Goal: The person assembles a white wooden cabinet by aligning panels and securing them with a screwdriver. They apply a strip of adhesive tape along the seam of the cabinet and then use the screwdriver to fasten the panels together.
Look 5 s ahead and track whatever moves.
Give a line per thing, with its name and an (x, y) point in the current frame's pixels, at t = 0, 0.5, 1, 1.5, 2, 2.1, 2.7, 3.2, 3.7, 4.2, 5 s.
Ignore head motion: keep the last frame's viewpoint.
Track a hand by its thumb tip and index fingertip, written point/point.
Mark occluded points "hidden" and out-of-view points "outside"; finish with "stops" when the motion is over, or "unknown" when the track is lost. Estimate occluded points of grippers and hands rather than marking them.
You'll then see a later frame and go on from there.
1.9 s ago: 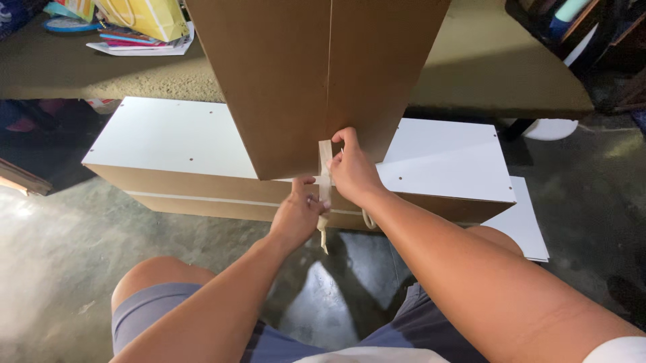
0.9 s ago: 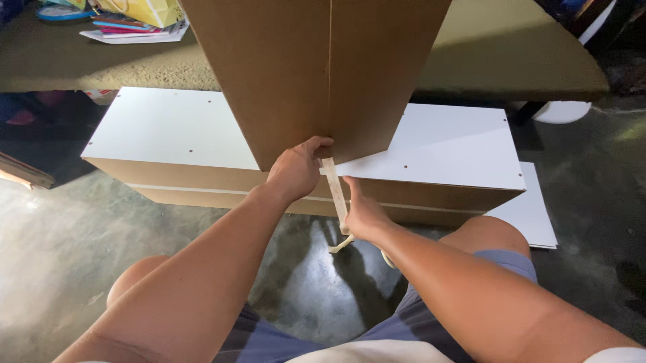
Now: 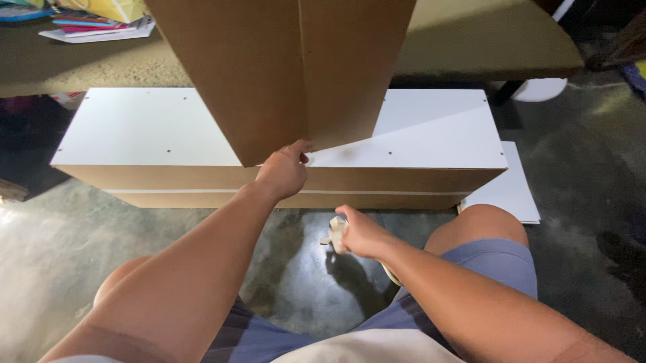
long strip of beige tape: (337, 234) (328, 203) (344, 168) (360, 168) (395, 155) (398, 152) (406, 131) hidden hidden hidden hidden
black and yellow screwdriver: hidden (300, 217) (310, 191) (324, 182) (348, 163) (351, 159) (351, 134) (405, 7) hidden hidden hidden
white-handled scissors: (391, 273) (384, 225) (392, 212) (406, 210) (428, 200) (429, 198) (437, 170) (628, 71) hidden hidden hidden
left hand: (296, 169)/(308, 149) (335, 177)/(336, 175) (338, 146)/(333, 157) (355, 138)/(349, 143) (389, 114)/(383, 116) (396, 110)/(387, 103) (405, 64)/(388, 80) outside unknown
right hand: (344, 237)/(339, 211) (341, 168)/(342, 167) (360, 133)/(349, 152) (381, 132)/(374, 133) (394, 125)/(393, 122) (401, 117)/(398, 118) (410, 79)/(404, 78) outside unknown

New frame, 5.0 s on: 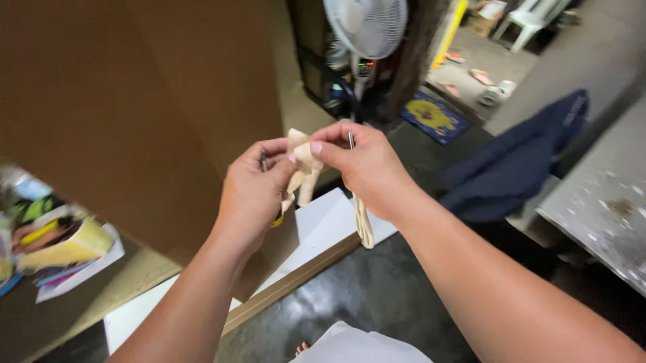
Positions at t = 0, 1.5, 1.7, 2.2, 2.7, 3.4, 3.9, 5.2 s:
long strip of beige tape: (298, 161) outside outside outside outside outside outside hidden
black and yellow screwdriver: (277, 212) (589, 217) (595, 195) (602, 173) (603, 175) (584, 174) (532, 205) (235, 349)
white-handled scissors: (362, 217) outside outside outside outside (611, 234) (565, 198) (265, 265)
left hand: (297, 154)/(298, 146) outside/(632, 190) outside/(644, 172) outside (645, 153)/(642, 157) (588, 138)/(587, 140) (555, 150)/(535, 154) (208, 274)/(218, 270)
right hand: (317, 149)/(316, 147) outside outside outside (645, 227)/(638, 223) (601, 187)/(587, 186) (558, 124)/(529, 133) (200, 216)/(182, 211)

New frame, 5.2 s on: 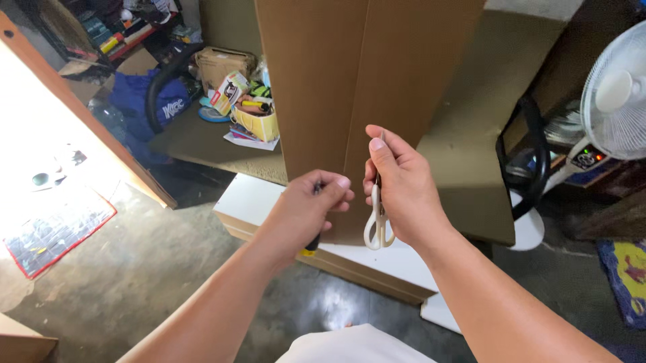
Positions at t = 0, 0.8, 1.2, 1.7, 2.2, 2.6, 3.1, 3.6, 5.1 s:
tall white cabinet with brown back: (358, 96) (358, 96) (358, 96) (373, 72) (360, 64) (342, 62) (322, 62) (317, 61) (339, 76)
black and yellow screwdriver: (311, 243) (257, 111) (262, 56) (272, 37) (262, 31) (244, 38) (237, 58) (229, 59) (232, 80)
white-handled scissors: (378, 217) (369, 148) (348, 123) (391, 135) (414, 126) (432, 102) (423, 72) (396, 119) (281, 137)
left hand: (343, 182)/(347, 189) (254, 48)/(265, 60) outside/(286, 1) outside outside outside outside/(243, 11) outside/(245, 12) (249, 28)/(262, 44)
right hand: (376, 142)/(365, 132) (365, 74)/(360, 77) (377, 52)/(393, 51) (423, 50)/(481, 61) (445, 41)/(482, 43) (460, 18)/(471, 16) outside (408, 37)/(406, 32) (311, 92)/(324, 85)

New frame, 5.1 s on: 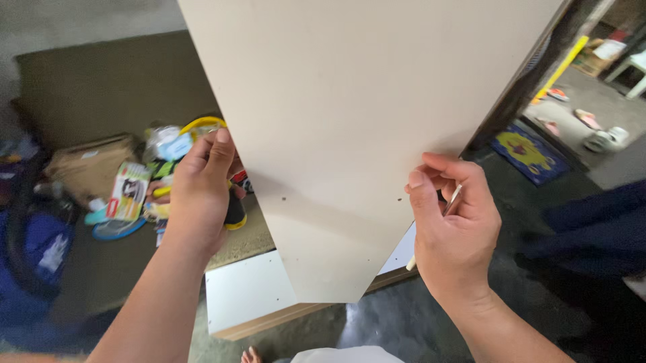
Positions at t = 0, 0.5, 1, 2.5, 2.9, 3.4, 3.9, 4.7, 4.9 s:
tall white cabinet with brown back: (348, 131) (375, 128) (381, 139) (334, 142) (336, 156) (337, 164) (343, 157) (347, 151) (351, 152)
black and yellow screwdriver: (234, 211) (253, 149) (300, 96) (206, 131) hidden hidden hidden hidden hidden
white-handled scissors: (416, 254) (388, 219) (320, 220) (452, 195) (458, 194) (464, 222) (476, 222) (477, 224) (471, 233)
left hand: (223, 132)/(243, 142) (272, 92)/(281, 93) (330, 48)/(326, 45) (233, 107)/(218, 114) (249, 134)/(228, 127) (253, 159)/(225, 115) (256, 164)/(247, 144) (279, 182)/(255, 150) (288, 189)/(254, 141)
right hand: (414, 180)/(424, 164) (360, 188)/(390, 173) (286, 202)/(385, 177) (467, 116)/(472, 91) (467, 105)/(479, 87) (451, 127)/(462, 132) (460, 130)/(468, 140) (464, 128)/(476, 142) (478, 130)/(491, 127)

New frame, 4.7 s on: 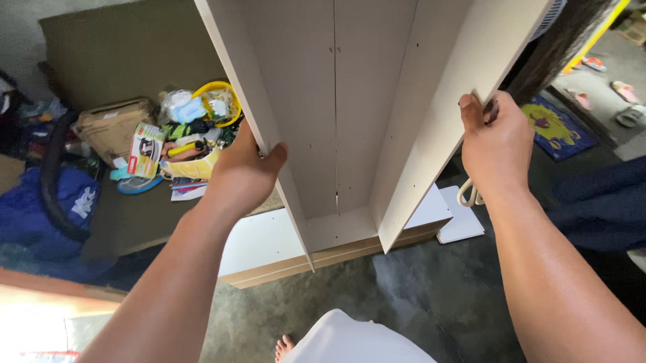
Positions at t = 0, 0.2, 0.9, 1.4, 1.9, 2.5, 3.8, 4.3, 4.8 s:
tall white cabinet with brown back: (348, 121) (352, 122) (330, 112) (363, 70) stops
black and yellow screwdriver: hidden hidden (253, 146) (226, 202) (272, 288) (345, 130) (345, 117) stops
white-handled scissors: (470, 192) (462, 199) (348, 201) (365, 134) (356, 126) (354, 110) (354, 95) stops
small white plastic bracket: hidden hidden (373, 140) (351, 72) (346, 73) (343, 63) (344, 64) (343, 66) (347, 86)
left hand: (284, 147)/(265, 119) (292, 154)/(264, 111) (286, 169)/(247, 102) (257, 164)/(258, 134) (328, 249)/(328, 259) (341, 75)/(341, 78) (341, 66)/(342, 59) stops
right hand: (462, 98)/(475, 113) (474, 100)/(488, 98) (355, 151)/(361, 138) (353, 87)/(348, 79) (346, 83)/(345, 84) (344, 69)/(339, 63) stops

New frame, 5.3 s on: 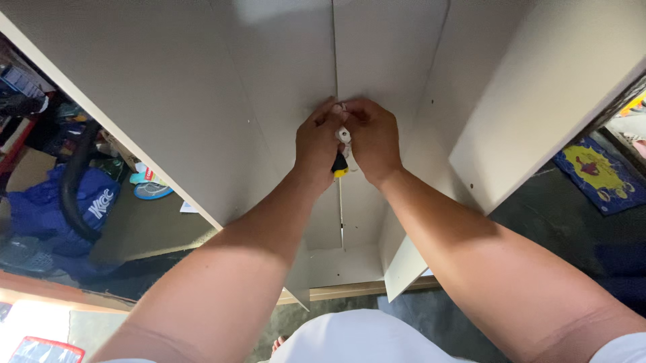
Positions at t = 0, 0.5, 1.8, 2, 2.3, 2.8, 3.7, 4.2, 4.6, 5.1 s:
black and yellow screwdriver: (339, 164) (339, 169) (335, 181) (334, 179) (334, 177) (333, 176) (334, 171) stops
white-handled scissors: (348, 153) (346, 162) hidden hidden hidden (336, 152) (337, 158) (338, 162) hidden hidden
small white plastic bracket: (343, 135) (340, 138) (331, 113) (331, 111) (330, 110) (330, 112) hidden hidden hidden hidden
left hand: (339, 110)/(341, 103) (329, 118)/(338, 111) (328, 128)/(334, 124) (329, 126)/(335, 123) (328, 125)/(336, 124) (326, 125)/(335, 121) (323, 111)/(329, 115) (327, 108)/(334, 110) (327, 106)/(334, 110) (325, 105)/(332, 117)

